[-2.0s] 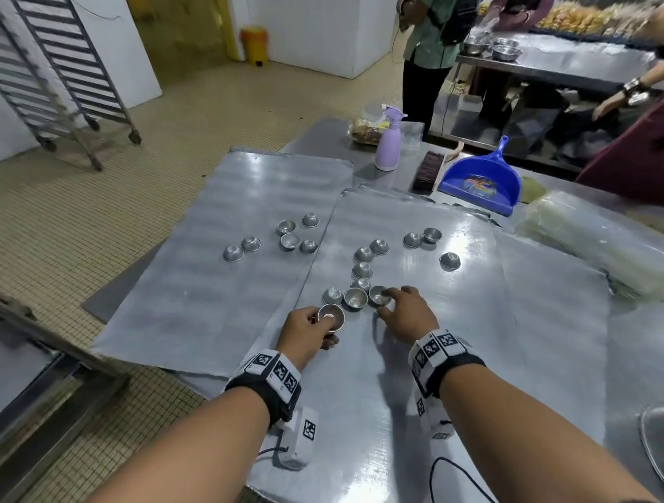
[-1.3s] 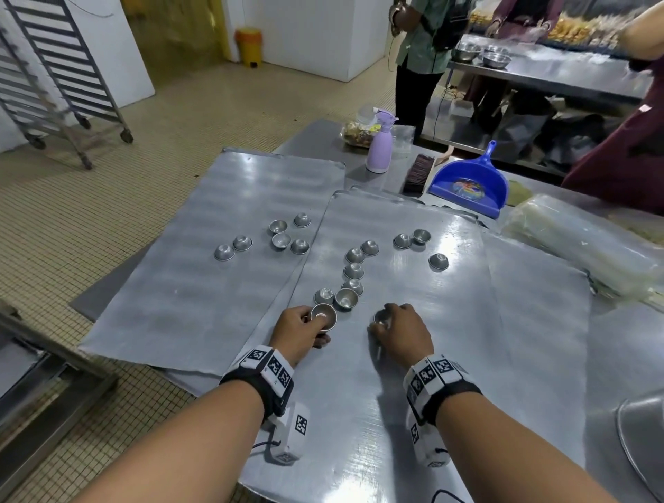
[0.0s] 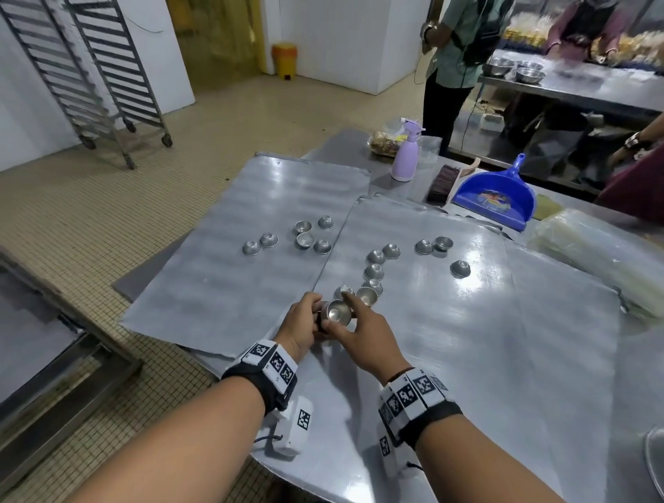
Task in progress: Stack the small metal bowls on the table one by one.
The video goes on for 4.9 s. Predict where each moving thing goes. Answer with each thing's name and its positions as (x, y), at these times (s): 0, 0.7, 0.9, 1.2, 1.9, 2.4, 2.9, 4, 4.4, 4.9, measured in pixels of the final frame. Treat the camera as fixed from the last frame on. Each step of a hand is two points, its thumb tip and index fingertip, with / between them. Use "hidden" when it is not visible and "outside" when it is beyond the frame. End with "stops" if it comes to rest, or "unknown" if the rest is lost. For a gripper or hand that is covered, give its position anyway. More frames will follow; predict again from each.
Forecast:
stack of small metal bowls: (330, 314) (320, 316) (325, 314) (337, 314) (337, 310) (333, 308) (315, 306) (317, 309) stops
small metal bowl: (366, 297) (368, 299) (371, 306) (377, 316) (377, 316) (344, 306) hidden hidden hidden hidden
small metal bowl: (343, 292) (343, 292) (343, 292) (343, 292) (343, 292) (343, 292) (343, 292) (346, 305) (355, 315) (358, 317)
left hand: (319, 296)/(334, 308) (318, 319)/(320, 319) (323, 318)/(325, 318) (336, 317)/(337, 318) (336, 310)/(337, 313) (326, 289)/(341, 304) (315, 295)/(321, 305) (316, 313)/(319, 315) stops
right hand: (326, 320)/(341, 292) (368, 311)/(366, 306) (368, 314)/(366, 317) (374, 323)/(375, 319) (364, 323)/(372, 305) (330, 317)/(343, 290) (329, 316)/(334, 300) (346, 312)/(350, 298) (350, 319)/(356, 316) (351, 323)/(355, 316)

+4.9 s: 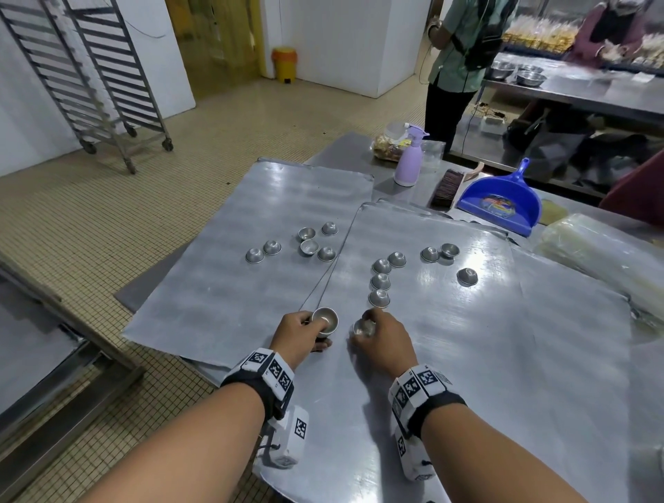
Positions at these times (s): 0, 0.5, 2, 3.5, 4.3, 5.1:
small metal bowl: (379, 298) (379, 298) (376, 299) (376, 326) (367, 309) hidden
left hand: (322, 324)/(326, 326) (324, 324)/(326, 325) (333, 324)/(330, 324) (334, 325)/(330, 326) (329, 313)/(331, 318) (325, 295)/(330, 307)
right hand: (358, 334)/(361, 326) (350, 334)/(360, 314) (375, 310)/(375, 291) (372, 333)/(375, 329) (352, 319)/(367, 294) (360, 307)/(368, 295)

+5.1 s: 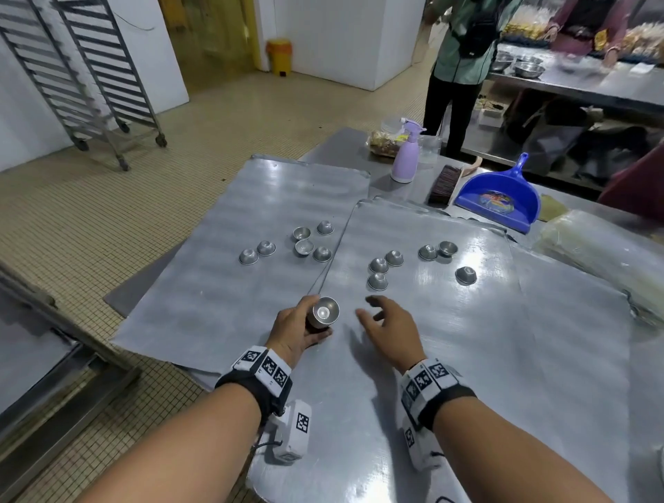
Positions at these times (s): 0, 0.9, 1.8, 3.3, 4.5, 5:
stack of small metal bowls: (324, 312) (326, 314) (328, 315) (269, 337) (253, 294) (253, 294)
small metal bowl: (378, 281) (374, 294) (378, 323) hidden hidden hidden
left hand: (320, 299)/(326, 311) (326, 318)/(328, 323) (329, 318)/(329, 325) (271, 338)/(272, 346) (238, 267)/(241, 268) (249, 260)/(245, 256)
right hand: (356, 311)/(365, 298) (376, 297)/(379, 288) (375, 329)/(380, 333) (316, 345)/(322, 323) (314, 251)/(321, 249) (315, 255)/(322, 260)

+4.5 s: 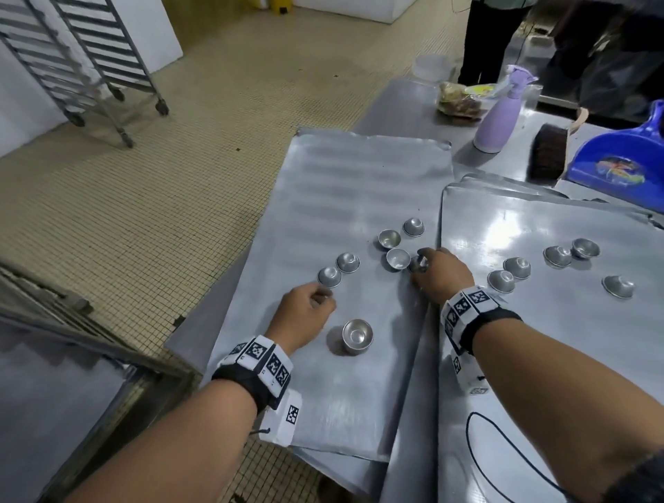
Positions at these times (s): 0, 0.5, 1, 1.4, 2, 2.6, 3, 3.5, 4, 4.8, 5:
small metal bowl: (329, 276) (330, 276) (318, 278) (314, 282) (298, 279) (311, 276) (323, 298) (310, 283) (297, 267) (306, 274) (308, 278)
small metal bowl: (420, 262) (416, 272) (417, 275) (407, 287) (407, 286) (342, 267) hidden hidden hidden hidden hidden
small metal bowl: (348, 262) (348, 262) (348, 262) (348, 262) (348, 262) (348, 262) (348, 262) (348, 262) (348, 262) (364, 279) (369, 288)
left hand: (332, 301)/(333, 300) (335, 283)/(327, 276) (328, 282)/(324, 266) (319, 283)/(318, 276) (300, 284)/(306, 280) (305, 283)/(318, 282) (309, 297)/(326, 299) (314, 287)/(319, 287) (298, 267)/(304, 268) (305, 276)/(310, 279) (305, 280)/(310, 284)
right hand: (414, 264)/(418, 258) (417, 270)/(425, 275) (418, 279)/(418, 271) (403, 293)/(413, 291) (401, 298)/(404, 284) (330, 281)/(342, 244) (328, 317)/(337, 265) (396, 280)/(402, 263) (348, 260)/(351, 242) (358, 289)/(366, 277) (362, 295)/(372, 287)

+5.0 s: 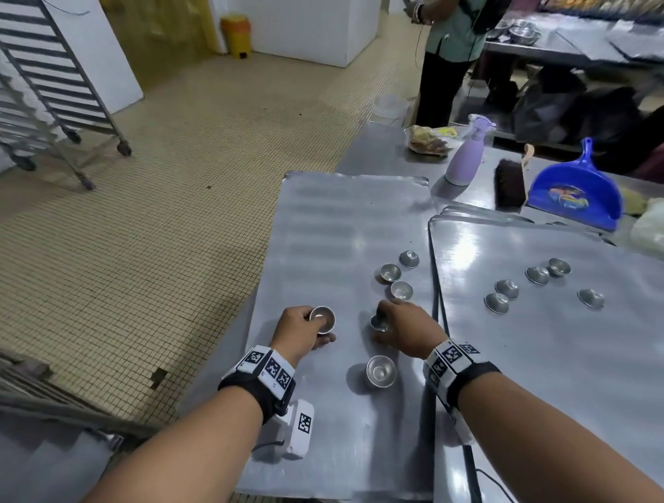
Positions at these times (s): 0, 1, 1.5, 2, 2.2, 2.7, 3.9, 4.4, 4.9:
small metal bowl: (322, 319) (330, 310) (371, 287) (345, 300) (347, 304) (349, 304) (353, 296) (348, 289) (378, 274)
small metal bowl: (379, 323) (403, 315) (381, 282) hidden hidden hidden hidden hidden hidden
left hand: (320, 322)/(325, 325) (330, 311)/(334, 315) (365, 286)/(373, 289) (345, 302)/(349, 303) (347, 307)/(349, 308) (349, 310)/(353, 309) (352, 299)/(354, 302) (347, 290)/(352, 293) (367, 262)/(380, 272)
right hand: (375, 331)/(383, 321) (395, 326)/(399, 316) (368, 292)/(378, 266) (410, 295)/(417, 279) (396, 297)/(404, 282) (403, 308)/(402, 306) (394, 282)/(403, 267) (388, 280)/(389, 279) (384, 280)/(392, 259)

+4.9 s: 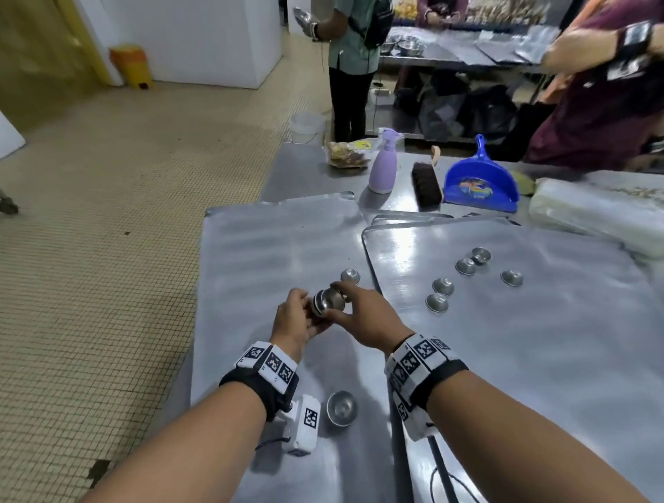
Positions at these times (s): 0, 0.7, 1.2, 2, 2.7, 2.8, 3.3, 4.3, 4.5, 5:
small metal bowl: (320, 305) (312, 313) (313, 323) (312, 323) (301, 326) (300, 322) (342, 315) (431, 353) (447, 358) (454, 366)
small metal bowl: (350, 276) (350, 276) (349, 277) (354, 299) (340, 306) (332, 310) (352, 312) hidden hidden hidden
small metal bowl: (437, 303) (437, 303) (437, 303) (437, 303) (437, 303) (437, 303) (437, 303) (452, 312) (463, 328) (488, 353)
left hand: (306, 295)/(321, 302) (313, 313)/(317, 317) (313, 322)/(317, 328) (313, 319)/(317, 326) (304, 323)/(306, 329) (305, 319)/(305, 327) (334, 305)/(348, 316) (434, 354)/(433, 360) (447, 360)/(451, 365) (455, 370)/(459, 369)
right hand: (326, 311)/(331, 286) (359, 286)/(364, 275) (355, 281)/(347, 270) (355, 306)/(353, 303) (326, 320)/(336, 292) (316, 324)/(327, 294) (334, 329)/(347, 290) (457, 314)/(451, 310) (471, 330)/(466, 323) (492, 362)/(492, 356)

